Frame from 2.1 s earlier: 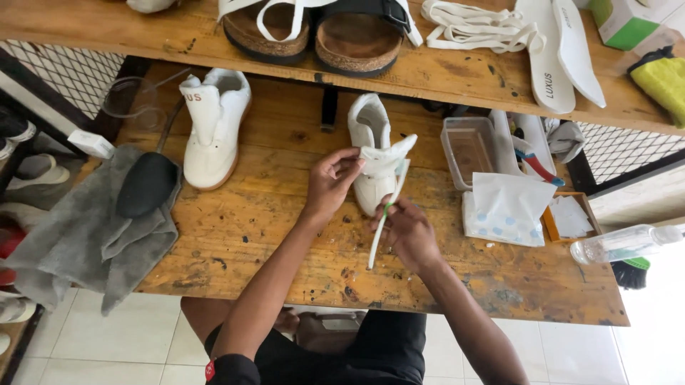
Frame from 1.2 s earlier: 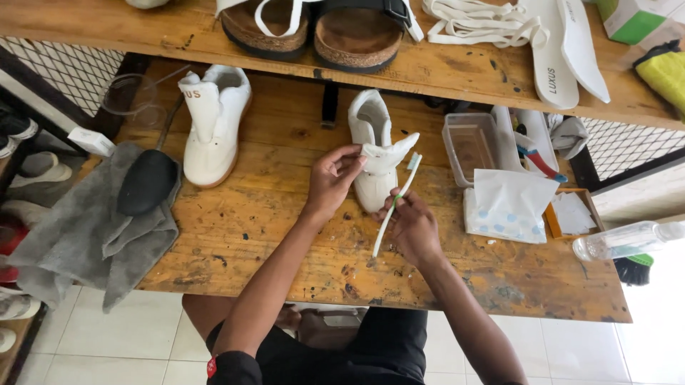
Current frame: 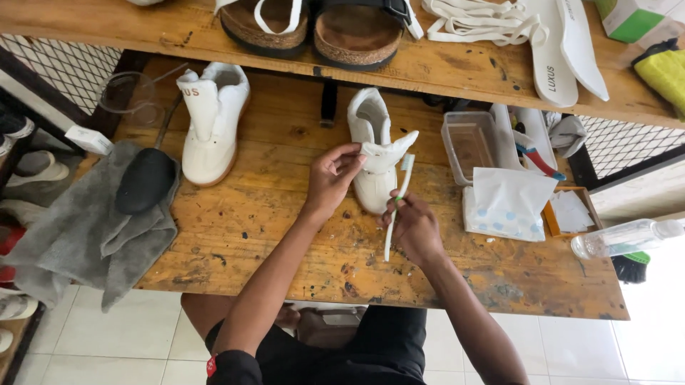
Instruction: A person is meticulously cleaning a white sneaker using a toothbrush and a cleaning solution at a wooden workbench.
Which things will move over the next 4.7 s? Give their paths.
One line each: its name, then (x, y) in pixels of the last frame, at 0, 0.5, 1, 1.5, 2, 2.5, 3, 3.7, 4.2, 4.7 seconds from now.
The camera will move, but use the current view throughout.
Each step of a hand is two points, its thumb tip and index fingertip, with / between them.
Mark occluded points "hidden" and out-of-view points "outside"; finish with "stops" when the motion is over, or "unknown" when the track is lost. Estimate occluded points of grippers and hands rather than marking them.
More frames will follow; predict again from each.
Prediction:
white and green toothbrush: (396, 205) (386, 215) (384, 231) (421, 182) (415, 192) (426, 190) (475, 205) (429, 182) (431, 218) (460, 210)
left hand: (367, 158)/(362, 144) (366, 159)/(362, 144) (365, 160)/(362, 146) (366, 161)/(362, 147) (370, 165)/(365, 150) (370, 163)/(366, 149) (367, 216)/(379, 211) (362, 230)/(375, 226) (360, 231)/(368, 229) (364, 233)/(375, 227)
right hand: (399, 204)/(390, 196) (391, 210)/(382, 202) (383, 228)/(372, 221) (416, 183)/(407, 181) (406, 189)/(396, 182) (432, 192)/(422, 188) (474, 209)/(470, 197) (425, 183)/(415, 179) (430, 217)/(421, 213) (463, 217)/(457, 202)

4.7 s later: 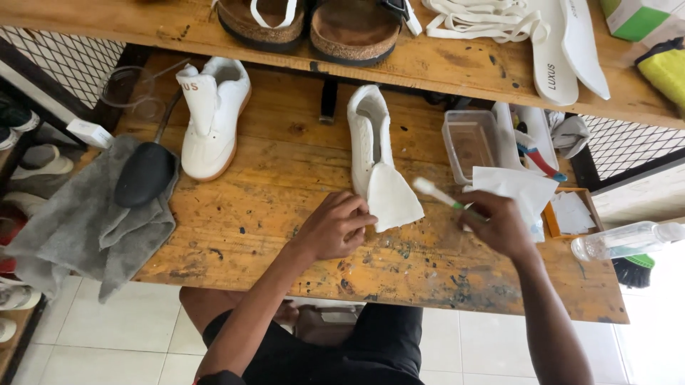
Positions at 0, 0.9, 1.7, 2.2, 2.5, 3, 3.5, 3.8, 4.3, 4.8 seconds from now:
white and green toothbrush: (460, 207) (509, 181) (481, 198) (479, 204) stops
left hand: (362, 229)/(373, 223) (358, 239)/(365, 230) (318, 252)/(324, 243) (322, 282)/(324, 259) (306, 320)/(321, 261) (278, 305)/(312, 260) (297, 328)/(297, 265) (299, 327)/(297, 266) (297, 322)/(297, 266) (298, 320)/(298, 267)
right hand: (463, 214)/(457, 200) (510, 190)/(511, 180) (474, 203)/(485, 187) (404, 316)/(411, 279) (421, 303)/(411, 272) (424, 302)/(412, 268) (420, 302)/(410, 267) (412, 301)/(410, 267) stops

